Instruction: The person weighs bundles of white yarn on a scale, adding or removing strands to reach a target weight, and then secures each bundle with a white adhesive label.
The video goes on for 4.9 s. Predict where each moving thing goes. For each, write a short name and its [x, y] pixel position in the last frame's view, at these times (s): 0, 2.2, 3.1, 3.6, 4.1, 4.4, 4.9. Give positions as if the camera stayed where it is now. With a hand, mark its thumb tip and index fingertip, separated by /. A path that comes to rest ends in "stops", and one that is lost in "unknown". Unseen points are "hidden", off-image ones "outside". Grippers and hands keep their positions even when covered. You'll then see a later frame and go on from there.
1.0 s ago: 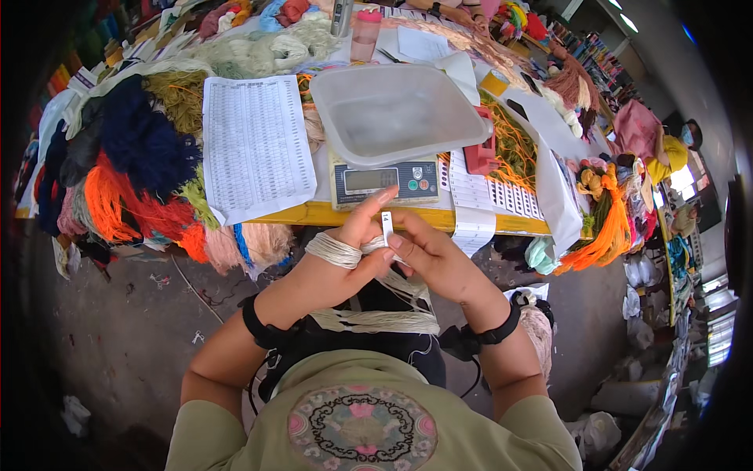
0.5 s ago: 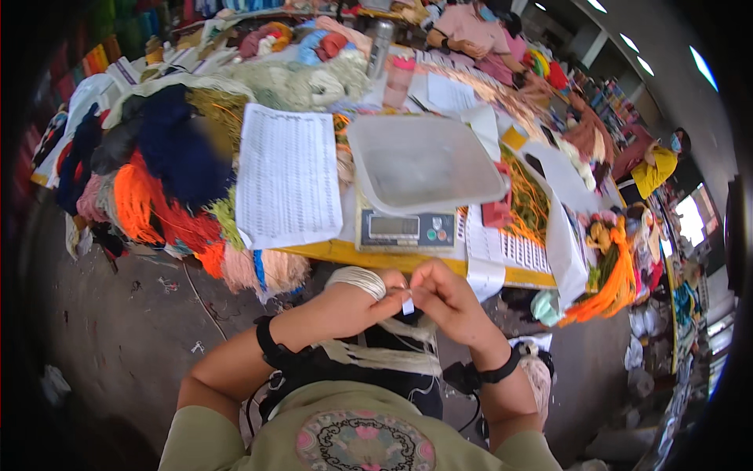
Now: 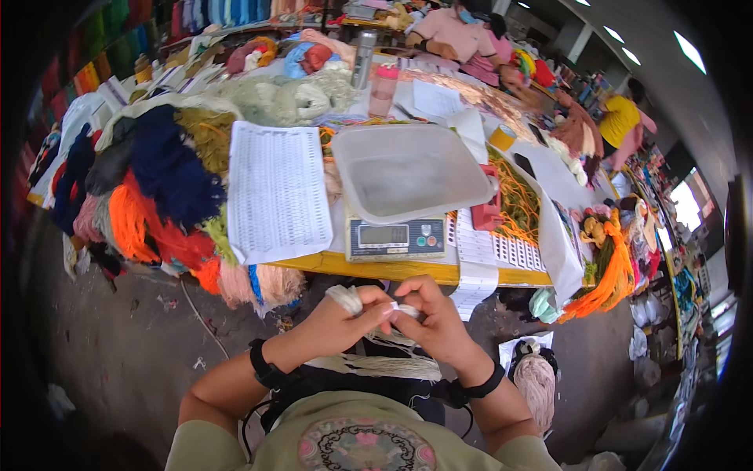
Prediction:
small white yarn bundle: [367, 306] [478, 81] [400, 191] stops
white adhesive label: [395, 309] outside hidden hidden hidden hidden hidden
large white yarn hank: [376, 366] [376, 366] [359, 361] [354, 361] [356, 360] [354, 360] [347, 374]
left hand: [389, 310]/[388, 318] [315, 355]/[318, 351] [319, 365]/[321, 356] [317, 365]/[310, 338] [317, 365]/[311, 339] [317, 365]/[310, 344] [308, 396]/[295, 384]

